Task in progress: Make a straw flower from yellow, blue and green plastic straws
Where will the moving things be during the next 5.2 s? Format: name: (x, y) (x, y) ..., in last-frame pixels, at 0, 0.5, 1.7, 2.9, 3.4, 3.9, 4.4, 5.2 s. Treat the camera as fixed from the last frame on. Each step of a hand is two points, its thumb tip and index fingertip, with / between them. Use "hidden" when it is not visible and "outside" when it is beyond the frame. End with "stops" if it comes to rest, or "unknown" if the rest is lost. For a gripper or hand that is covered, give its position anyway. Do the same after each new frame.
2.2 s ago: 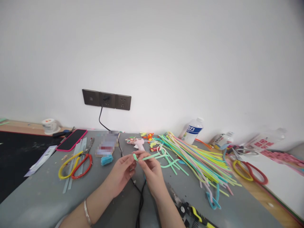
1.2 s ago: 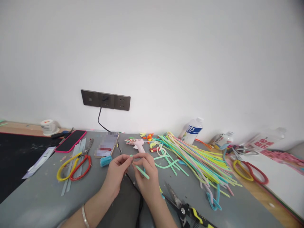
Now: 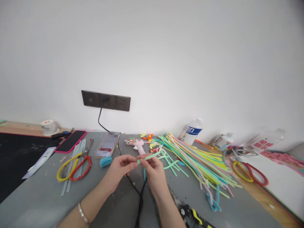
short green pipe cleaner: (144, 159) (144, 158) (142, 170) (136, 165) (137, 167) (143, 161) (144, 161) (141, 162)
left hand: (138, 163)/(136, 164) (137, 163)/(136, 166) (134, 158)/(135, 163) (134, 171)/(130, 175) (132, 177)/(128, 180) (137, 163)/(136, 163) (136, 161)/(135, 165) (136, 160)/(134, 164)
right hand: (140, 159)/(141, 158) (139, 159)/(141, 158) (138, 163)/(136, 163) (133, 170)/(133, 169) (130, 174)/(130, 175) (138, 162)/(138, 162) stops

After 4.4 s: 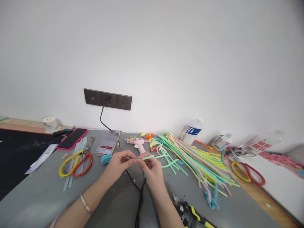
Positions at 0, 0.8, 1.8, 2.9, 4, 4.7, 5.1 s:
short green pipe cleaner: (144, 158) (142, 159) (141, 163) (142, 161) (145, 160) (138, 160) (138, 162)
left hand: (137, 159)/(136, 162) (137, 158)/(135, 161) (137, 157)/(134, 164) (137, 166)/(134, 169) (137, 161)/(137, 162) (135, 160)/(135, 164) (134, 161)/(136, 163)
right hand: (138, 158)/(138, 160) (138, 159)/(137, 159) (140, 162)/(137, 162) (136, 164)/(137, 165) (139, 157)/(140, 162) (142, 159)/(141, 165) (139, 159)/(136, 166)

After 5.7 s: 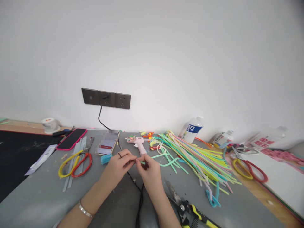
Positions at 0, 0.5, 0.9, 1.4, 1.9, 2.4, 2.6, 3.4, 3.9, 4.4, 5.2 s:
short green pipe cleaner: (142, 163) (136, 161) (137, 162) (136, 158) (136, 160) (139, 171) (139, 166) (139, 165) (136, 166) (134, 166) (136, 161)
left hand: (133, 158)/(136, 160) (135, 160)/(136, 162) (136, 162)/(138, 162) (135, 159)/(138, 157) (133, 158)/(136, 160) (137, 169)/(139, 168) (137, 166)/(141, 165) (137, 163)/(144, 160) (133, 163)/(145, 165) (132, 159)/(134, 164) (136, 160)/(133, 158)
right hand: (136, 160)/(137, 165) (139, 157)/(140, 164) (139, 158)/(137, 168) (138, 157)/(137, 161) (138, 160)/(138, 161) (138, 168)/(140, 166) (140, 166)/(140, 164) (139, 165)/(140, 161) (134, 168)/(138, 163) (131, 170)/(137, 165) (136, 163)/(136, 162)

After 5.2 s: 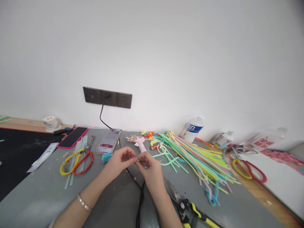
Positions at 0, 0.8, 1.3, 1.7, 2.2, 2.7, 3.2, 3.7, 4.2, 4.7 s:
yellow and blue pipe cleaner flower piece: (158, 193) (158, 193) (158, 193) (158, 193) (158, 193) (158, 193) (158, 193) (158, 193) (160, 192) (153, 178)
left hand: (136, 159)/(134, 157) (136, 158)/(137, 158) (135, 156)/(136, 158) (135, 156)/(136, 159) (133, 152)/(134, 157) (137, 156)/(137, 159) (134, 157)/(134, 159) (133, 166)/(134, 166) (156, 199)/(152, 178) (146, 180)/(151, 169)
right hand: (137, 162)/(137, 161) (137, 160)/(137, 163) (138, 158)/(136, 159) (136, 159)/(137, 160) (140, 158)/(137, 157) (141, 158)/(138, 157) (144, 156)/(139, 150) (178, 157)/(173, 150) outside/(190, 195) (187, 219)/(181, 191)

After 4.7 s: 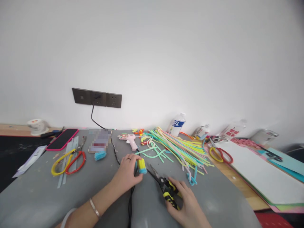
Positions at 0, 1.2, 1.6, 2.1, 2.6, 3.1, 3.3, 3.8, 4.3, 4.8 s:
yellow and blue pipe cleaner flower piece: (142, 166) (131, 163) (131, 164) (131, 164) (131, 164) (131, 164) (131, 164) (131, 164) (131, 154) (129, 155)
black and yellow snips: (167, 187) (154, 173) (152, 173) (152, 172) (154, 168) (167, 170) (166, 169) (162, 170) (157, 172) (155, 173)
left hand: (137, 172)/(141, 162) (134, 168)/(136, 153) (134, 162)/(136, 160) (134, 160)/(132, 163) (124, 148)/(125, 154) (116, 143)/(117, 139) (122, 147)/(123, 139) (131, 170)/(133, 159) (133, 161)/(133, 146) (127, 149)/(129, 143)
right hand: (172, 199)/(167, 177) (157, 184)/(155, 164) (156, 184)/(157, 162) (154, 183)/(160, 159) (154, 175)/(163, 155) (169, 171)/(164, 160) (168, 169)/(164, 159) (162, 172)/(162, 160) (158, 180)/(159, 165) (157, 176)/(158, 163)

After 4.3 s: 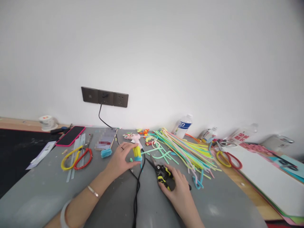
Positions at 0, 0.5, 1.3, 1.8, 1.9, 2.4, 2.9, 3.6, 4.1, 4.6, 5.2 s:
yellow and blue pipe cleaner flower piece: (137, 153) (136, 154) (149, 157) (148, 158) (148, 158) (144, 160) (141, 167) (142, 169) (143, 172) (143, 169) (142, 169)
left hand: (139, 160)/(139, 146) (133, 148)/(135, 142) (136, 152)/(142, 151) (136, 152)/(142, 151) (137, 153)/(142, 152) (136, 156)/(139, 147) (138, 168)/(142, 160) (140, 170)/(141, 164) (139, 175)/(141, 166) stops
right hand: (163, 181)/(164, 165) (163, 177)/(164, 164) (147, 160)/(143, 164) (147, 160)/(144, 172) (146, 160)/(142, 171) (144, 162)/(138, 168) (140, 169)/(137, 177) (141, 170)/(136, 175) (143, 171)/(138, 180) (143, 171)/(138, 178) (142, 172)/(141, 180)

